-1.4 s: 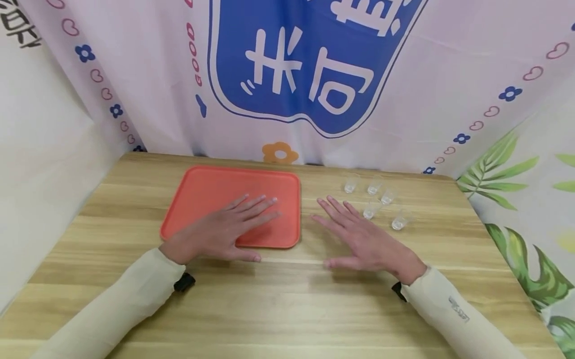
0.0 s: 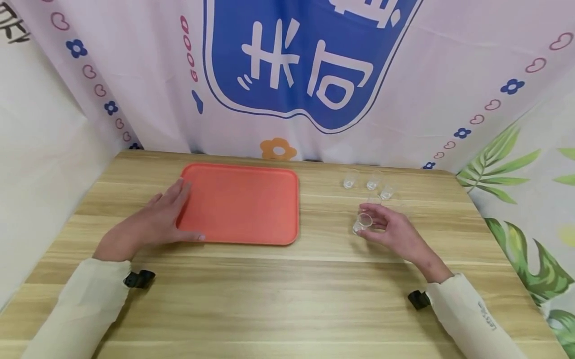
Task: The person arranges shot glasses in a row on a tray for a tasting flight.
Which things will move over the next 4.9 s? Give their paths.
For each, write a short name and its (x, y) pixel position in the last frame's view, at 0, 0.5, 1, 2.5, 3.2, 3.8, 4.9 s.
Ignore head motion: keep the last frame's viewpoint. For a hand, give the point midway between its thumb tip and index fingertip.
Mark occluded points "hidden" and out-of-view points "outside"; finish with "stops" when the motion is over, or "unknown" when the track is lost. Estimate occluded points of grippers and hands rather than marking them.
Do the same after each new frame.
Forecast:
clear shot glass: (362, 223) (362, 223) (362, 224) (348, 221) (329, 217) (316, 211) (271, 203)
left hand: (191, 208) (184, 208) (178, 207) stops
right hand: (351, 220) (351, 225) (351, 226) (337, 224) (320, 222) (304, 216) (260, 208)

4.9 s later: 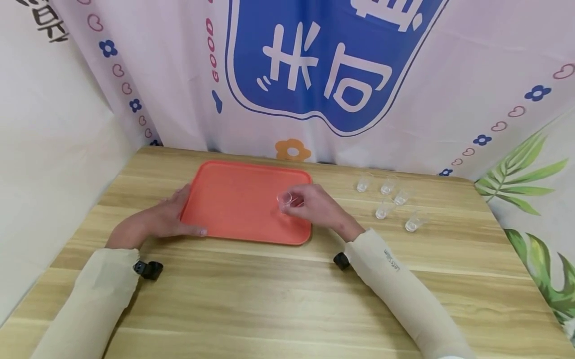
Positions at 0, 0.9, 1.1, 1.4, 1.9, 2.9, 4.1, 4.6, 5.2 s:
clear shot glass: (285, 202) (248, 194) (241, 191) (232, 189) (220, 186) (208, 183) stops
right hand: (274, 207) (239, 199) (232, 196) (223, 193) (211, 189) (201, 187) (201, 187) (212, 184) (232, 187)

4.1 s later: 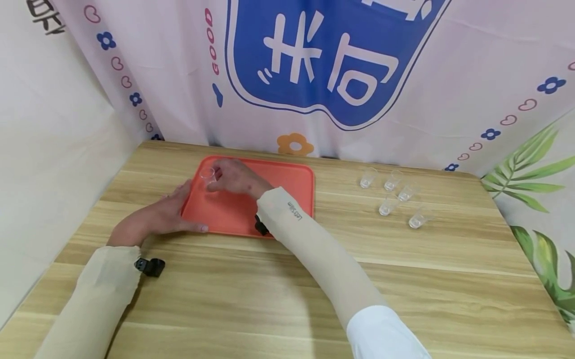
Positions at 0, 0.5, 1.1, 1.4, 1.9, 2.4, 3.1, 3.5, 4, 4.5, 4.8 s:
right hand: (202, 183) (213, 180) (233, 183) (242, 185) (274, 196) (310, 198) (369, 193) (397, 196) (412, 204) (415, 214) (412, 216)

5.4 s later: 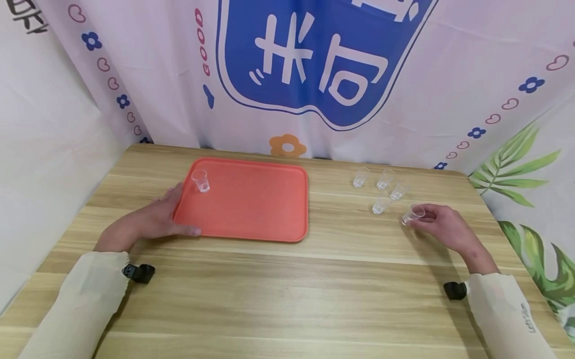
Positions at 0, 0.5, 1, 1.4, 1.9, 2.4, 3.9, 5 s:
clear shot glass: (412, 216) (412, 216) (411, 215) (409, 217) (403, 219) (388, 219) (326, 197) (282, 184)
right hand: (400, 215) (400, 217) (399, 217) (397, 218) (390, 221) (376, 223) (314, 204) (270, 189)

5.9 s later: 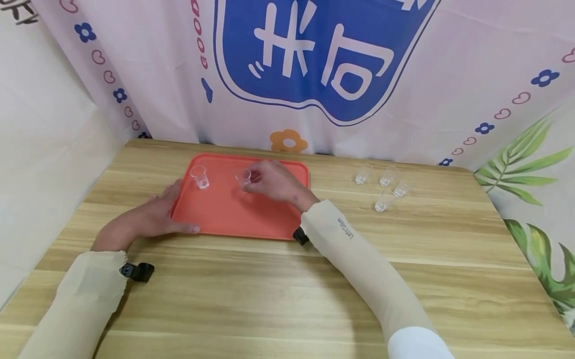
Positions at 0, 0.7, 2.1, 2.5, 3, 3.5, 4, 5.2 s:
clear shot glass: (243, 179) (226, 178) (217, 177) stops
right hand: (235, 188) (219, 185) (210, 181) (209, 183) (209, 184) (210, 183) (211, 182) (274, 191)

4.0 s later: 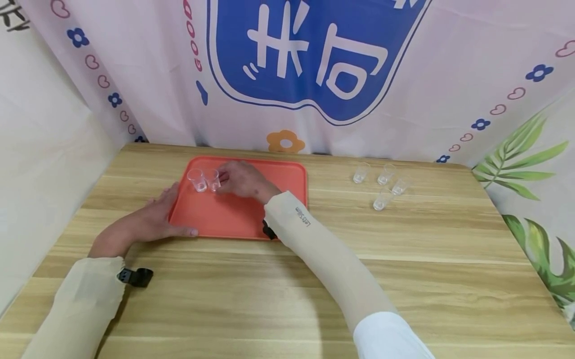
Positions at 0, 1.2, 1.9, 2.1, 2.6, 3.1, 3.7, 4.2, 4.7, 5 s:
right hand: (208, 184) (271, 192) (348, 190) (363, 188) (372, 189) (374, 198) (371, 203) stops

